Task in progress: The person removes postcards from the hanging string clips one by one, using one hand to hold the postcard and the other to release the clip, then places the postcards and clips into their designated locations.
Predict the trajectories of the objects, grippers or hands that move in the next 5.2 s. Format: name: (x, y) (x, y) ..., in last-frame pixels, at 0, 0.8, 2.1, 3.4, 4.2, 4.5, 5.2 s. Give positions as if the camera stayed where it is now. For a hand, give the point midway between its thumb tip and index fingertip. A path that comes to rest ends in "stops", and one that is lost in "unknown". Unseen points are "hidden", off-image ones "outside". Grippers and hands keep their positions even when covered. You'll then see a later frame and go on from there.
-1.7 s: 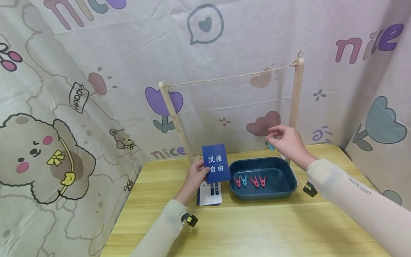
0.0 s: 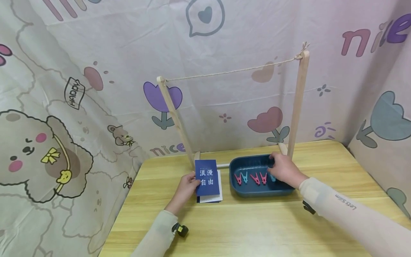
blue postcard with white Chinese characters: (207, 177) (206, 181) (212, 183) stops
left hand: (196, 179) (196, 182) (201, 186) (208, 183) (212, 190) (212, 192) (211, 196)

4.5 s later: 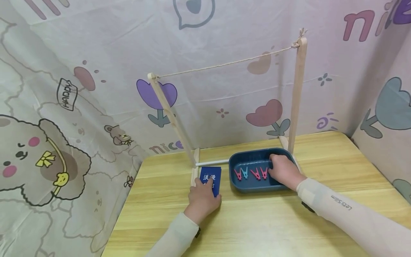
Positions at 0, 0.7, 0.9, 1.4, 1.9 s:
left hand: (212, 189) (211, 193) (211, 194) (209, 193) (211, 171)
right hand: (266, 166) (265, 163) (265, 160) (259, 161) (218, 198)

